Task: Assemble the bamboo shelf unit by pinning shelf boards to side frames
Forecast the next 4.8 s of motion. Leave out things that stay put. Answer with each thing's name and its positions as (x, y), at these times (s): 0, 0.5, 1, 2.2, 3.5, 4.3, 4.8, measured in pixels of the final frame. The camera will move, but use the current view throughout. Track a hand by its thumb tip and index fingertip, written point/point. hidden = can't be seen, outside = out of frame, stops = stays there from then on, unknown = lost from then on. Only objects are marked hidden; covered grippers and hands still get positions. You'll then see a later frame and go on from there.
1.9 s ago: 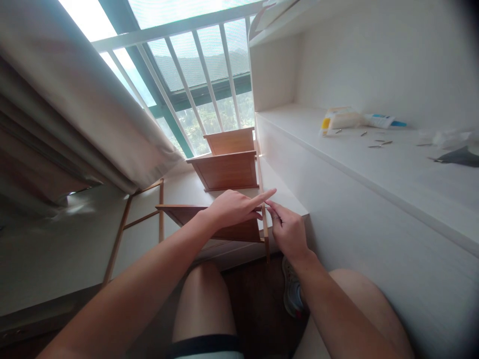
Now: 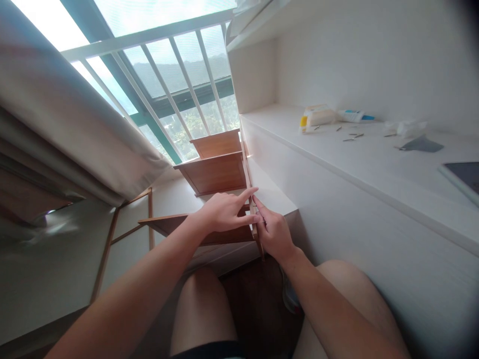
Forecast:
metal hex key: (259, 211) (261, 210) (269, 204) (269, 198) (265, 201) stops
bamboo shelf board: (198, 229) (198, 227) (200, 227) (198, 212) stops
left hand: (260, 219)/(257, 188) (260, 219)/(257, 191) (261, 220)/(256, 198) (259, 218)/(254, 201) stops
right hand: (257, 216)/(253, 196) (258, 213)/(252, 197) (270, 207)/(270, 202) (272, 202)/(269, 201) (273, 200)/(267, 197) (277, 202)/(266, 197) (269, 203)/(264, 205)

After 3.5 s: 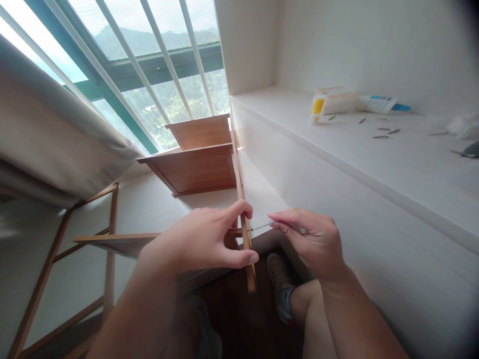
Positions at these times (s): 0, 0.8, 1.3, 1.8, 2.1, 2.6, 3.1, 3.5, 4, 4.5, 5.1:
right hand: (277, 224)/(269, 219) (283, 228)/(269, 224) (271, 229)/(263, 230) (272, 227)/(266, 229) (274, 224)/(276, 235) (278, 222)/(277, 234) (277, 222)/(276, 230) (279, 225)/(278, 232) (279, 225)/(278, 232) (276, 225)/(278, 235) (283, 219)/(289, 241)

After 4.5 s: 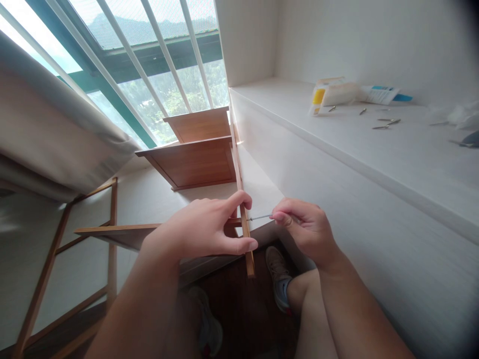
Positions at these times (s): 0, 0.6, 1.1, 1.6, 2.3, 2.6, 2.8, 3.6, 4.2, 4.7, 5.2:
right hand: (274, 215)/(276, 225) (281, 208)/(287, 230) (276, 215)/(279, 228) (277, 218)/(276, 228) (275, 213)/(283, 236) (286, 209)/(289, 231) (279, 215)/(283, 230) (277, 218)/(277, 229) (275, 214)/(284, 238) (284, 210)/(287, 231) (277, 219)/(278, 230)

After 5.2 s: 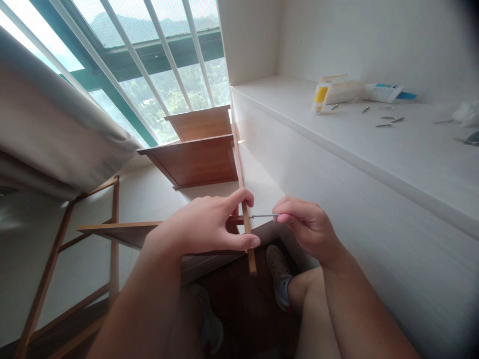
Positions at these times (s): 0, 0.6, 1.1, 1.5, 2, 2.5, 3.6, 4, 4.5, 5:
bamboo shelf board: (159, 236) (159, 237) (157, 240) (155, 241) (156, 240) (155, 244) (162, 246) stops
left hand: (263, 245)/(251, 212) (262, 243)/(250, 212) (262, 243)/(251, 211) (261, 242)/(251, 210) (253, 238)/(252, 205) (241, 225)/(254, 211) (245, 219)/(257, 214) (245, 219)/(258, 214) (245, 218)/(258, 214) (241, 220)/(259, 214)
right hand: (279, 217)/(280, 227) (279, 215)/(277, 227) (276, 209)/(279, 225) (276, 205)/(282, 230) (276, 206)/(283, 233) (276, 205)/(282, 231) (282, 204)/(281, 219) (281, 208)/(277, 214) (288, 208)/(274, 205) (284, 207)/(276, 211)

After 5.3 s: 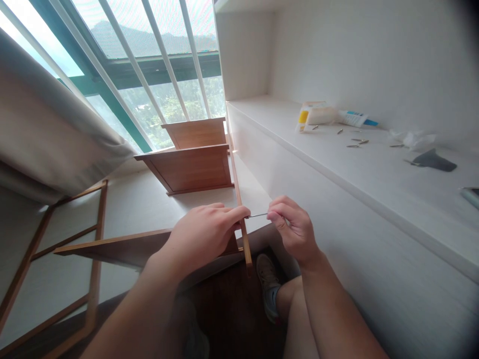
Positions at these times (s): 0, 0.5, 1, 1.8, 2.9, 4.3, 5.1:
right hand: (271, 214)/(268, 223) (268, 215)/(274, 236) (270, 212)/(279, 233) (269, 210)/(280, 230) (268, 213)/(280, 231) (272, 215)/(267, 208) (275, 218)/(270, 212)

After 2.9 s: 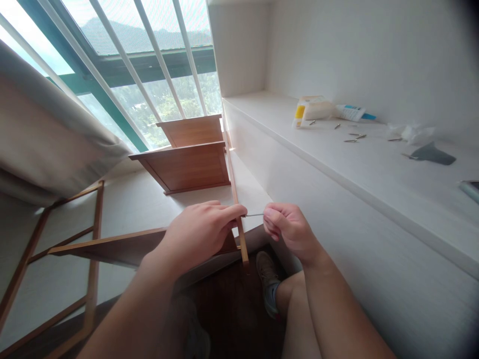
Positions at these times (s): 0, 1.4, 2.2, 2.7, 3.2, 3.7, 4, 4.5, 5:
right hand: (265, 211)/(277, 229) (268, 214)/(264, 207) (272, 217)/(267, 210) (272, 218)/(269, 213) (270, 212)/(276, 230) (265, 217)/(270, 230) (263, 218)/(266, 227) (266, 216)/(269, 226) (268, 215)/(264, 222)

